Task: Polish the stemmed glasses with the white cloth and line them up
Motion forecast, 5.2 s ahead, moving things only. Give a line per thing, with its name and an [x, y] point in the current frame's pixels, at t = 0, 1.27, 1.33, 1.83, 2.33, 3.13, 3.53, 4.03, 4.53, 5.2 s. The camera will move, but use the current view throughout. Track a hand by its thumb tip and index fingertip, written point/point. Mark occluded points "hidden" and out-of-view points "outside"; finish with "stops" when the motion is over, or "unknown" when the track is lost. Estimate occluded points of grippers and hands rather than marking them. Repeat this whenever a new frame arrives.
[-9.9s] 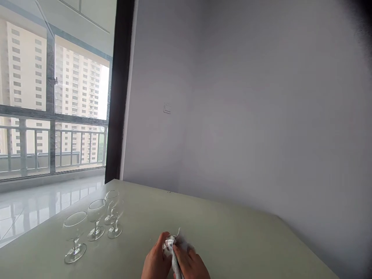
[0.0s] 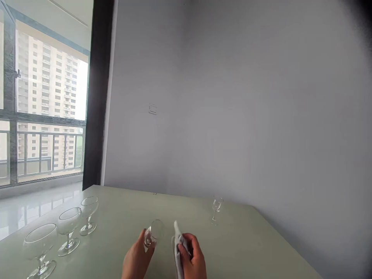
white cloth: [180, 246] [172, 258] [178, 258] [174, 259] [180, 256] [179, 256] [178, 258] [177, 262] [193, 244] [179, 256]
clear stemmed glass: [153, 234] [160, 251] [165, 249] [163, 253] [168, 254] [165, 252] [165, 254] [164, 256] [171, 244] [163, 256]
left hand: [152, 239]/[152, 236] [153, 252]/[165, 239] [154, 247]/[164, 239] [163, 259]/[163, 248] [160, 253]/[168, 239] [157, 251]/[165, 240] [163, 258]/[166, 244] [163, 261]/[166, 249] [158, 262]/[163, 260] [154, 264]/[161, 260]
right hand: [175, 246]/[176, 240] [169, 259]/[170, 265] [175, 253]/[173, 262] [170, 266]/[171, 264] [178, 252]/[175, 260] [174, 262]/[173, 257] [175, 267]/[175, 261] [178, 278]/[172, 265] [192, 240]/[190, 240] [179, 273]/[177, 268]

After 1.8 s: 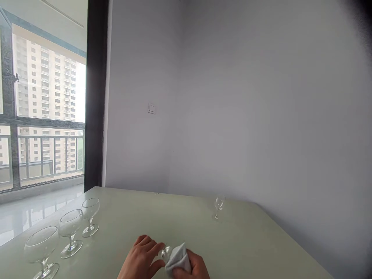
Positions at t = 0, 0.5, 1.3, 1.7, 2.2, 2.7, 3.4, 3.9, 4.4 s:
white cloth: [177, 260] [184, 257] [182, 257] [181, 259] [180, 263] [196, 245] [183, 257] hidden hidden
clear stemmed glass: [166, 254] [171, 255] [168, 253] [168, 255] [167, 257] [173, 244] [166, 257] [177, 268] [176, 273]
left hand: [166, 260]/[166, 249] [163, 254]/[171, 240] [160, 252]/[168, 241] [166, 260]/[169, 245] [166, 262]/[169, 250] [161, 263]/[166, 261] [157, 266]/[164, 261] [165, 268]/[172, 259] outside/[176, 265]
right hand: [173, 267]/[175, 266] [181, 253]/[178, 261] [177, 264]/[176, 258] [178, 269]/[178, 263] outside/[175, 266] [195, 240]/[193, 240] [183, 275]/[180, 269] unknown

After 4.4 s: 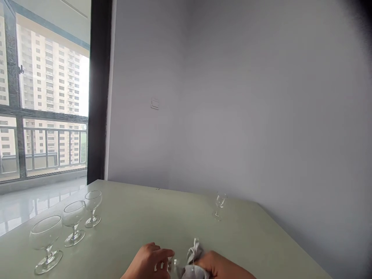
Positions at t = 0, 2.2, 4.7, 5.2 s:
white cloth: hidden [165, 250] [175, 248] [168, 251]
clear stemmed glass: [175, 267] [143, 220] [231, 209] [231, 209]
clear stemmed glass: [92, 208] [92, 208] [92, 208] [106, 207]
left hand: [166, 273]/[175, 259] [152, 226]/[152, 228] unknown

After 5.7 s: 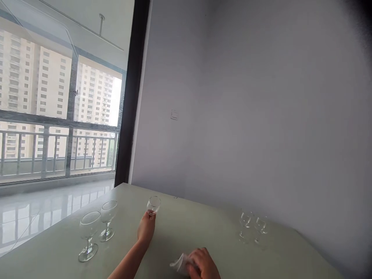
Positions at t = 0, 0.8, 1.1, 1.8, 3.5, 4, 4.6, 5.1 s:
white cloth: [182, 264] [189, 243] [193, 251] [192, 253] [190, 231] [189, 234] [179, 250] [190, 254]
clear stemmed glass: [152, 209] [181, 241] [183, 239] [181, 239] [188, 238] [191, 246] [174, 224] [173, 228]
left hand: [155, 211]/[154, 214] [175, 240]/[179, 244] [180, 239]/[187, 231] [178, 235]/[187, 229] [198, 247]/[192, 247] [200, 268]/[197, 271] [180, 227]/[187, 231] [182, 227]/[188, 232]
right hand: [196, 247]/[197, 257] [186, 273]/[180, 241] [189, 250]/[187, 252] [195, 241]/[192, 250] [185, 247]/[185, 221] [203, 220]/[185, 234] [178, 270]/[173, 240] [189, 255]/[189, 256]

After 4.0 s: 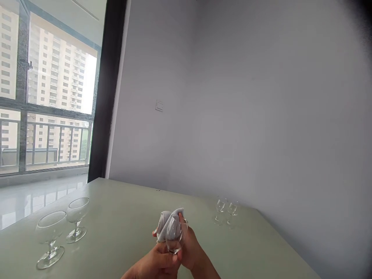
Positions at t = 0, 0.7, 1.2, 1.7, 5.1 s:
white cloth: [169, 225] [159, 242] [170, 244] [164, 253] [168, 271]
clear stemmed glass: [171, 236] [155, 217] [154, 221] [146, 218] [243, 217]
left hand: [178, 256]/[176, 258] [161, 220]/[168, 223] [163, 220]/[169, 223] [161, 220]/[157, 227] unknown
right hand: [184, 210]/[165, 226] [158, 260]/[153, 233] [169, 244]/[168, 246] [167, 236]/[160, 242] [217, 250]/[214, 253]

